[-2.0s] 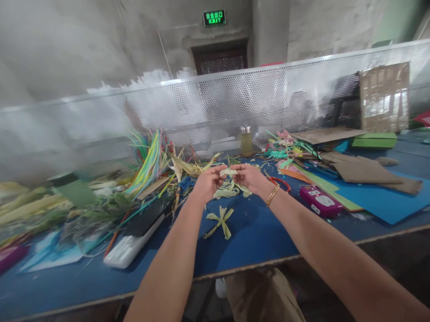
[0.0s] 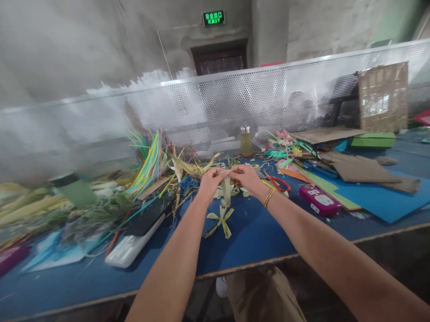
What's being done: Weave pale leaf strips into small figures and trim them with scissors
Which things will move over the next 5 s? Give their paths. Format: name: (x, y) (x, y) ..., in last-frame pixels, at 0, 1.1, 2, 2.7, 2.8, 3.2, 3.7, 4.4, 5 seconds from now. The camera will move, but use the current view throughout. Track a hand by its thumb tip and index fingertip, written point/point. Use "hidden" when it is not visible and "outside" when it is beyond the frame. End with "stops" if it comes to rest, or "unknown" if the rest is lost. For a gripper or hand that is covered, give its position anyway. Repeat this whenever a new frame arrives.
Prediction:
right hand: (228, 173)/(231, 174) (263, 150)/(264, 152) (229, 174)/(235, 174) (230, 170)/(229, 168) (231, 169)/(229, 167) (230, 172)/(229, 173) (231, 174)/(232, 172) (231, 174)/(231, 173) (229, 176)/(230, 177)

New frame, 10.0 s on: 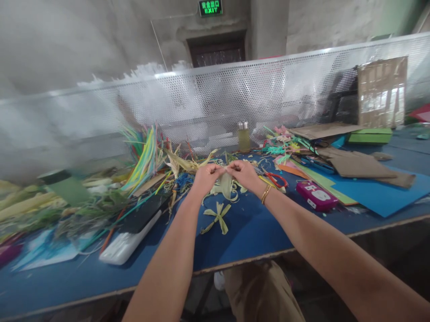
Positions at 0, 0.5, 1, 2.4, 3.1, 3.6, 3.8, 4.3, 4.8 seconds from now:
left hand: (226, 171)/(226, 174) (225, 170)/(223, 171) (222, 169)/(223, 166) (223, 169)/(222, 174) (225, 173)/(226, 170) (224, 170)/(223, 169) (222, 168)/(223, 165) (219, 167)/(220, 166) (224, 172)/(222, 169)

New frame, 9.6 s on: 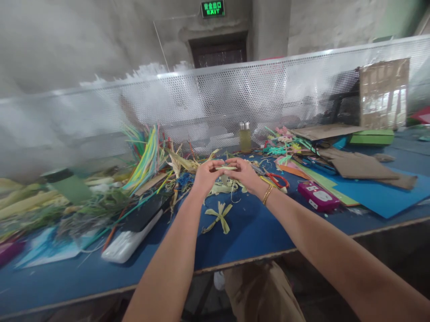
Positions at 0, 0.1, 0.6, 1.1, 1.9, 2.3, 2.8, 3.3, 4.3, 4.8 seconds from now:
left hand: (227, 171)/(225, 165) (227, 171)/(225, 167) (224, 168)/(223, 168) (221, 162)/(219, 163) (225, 170)/(221, 171) (226, 172)/(224, 172) (227, 171)/(227, 167) (228, 171)/(228, 170) (225, 171)/(226, 171) (224, 168)/(221, 165)
right hand: (226, 173)/(225, 166) (225, 172)/(225, 167) (229, 166)/(230, 168) (231, 165)/(232, 167) (232, 164)/(232, 160) (226, 172)/(225, 168) (228, 169)/(229, 169) (228, 169)/(229, 169) (228, 169)/(228, 169) (230, 166)/(231, 167)

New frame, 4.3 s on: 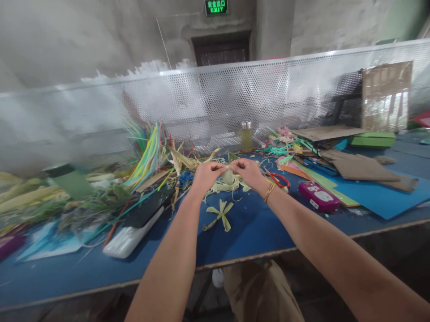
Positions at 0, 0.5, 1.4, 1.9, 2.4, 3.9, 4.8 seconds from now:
pale corn husk leaf: (228, 174) (229, 172) (223, 157) stops

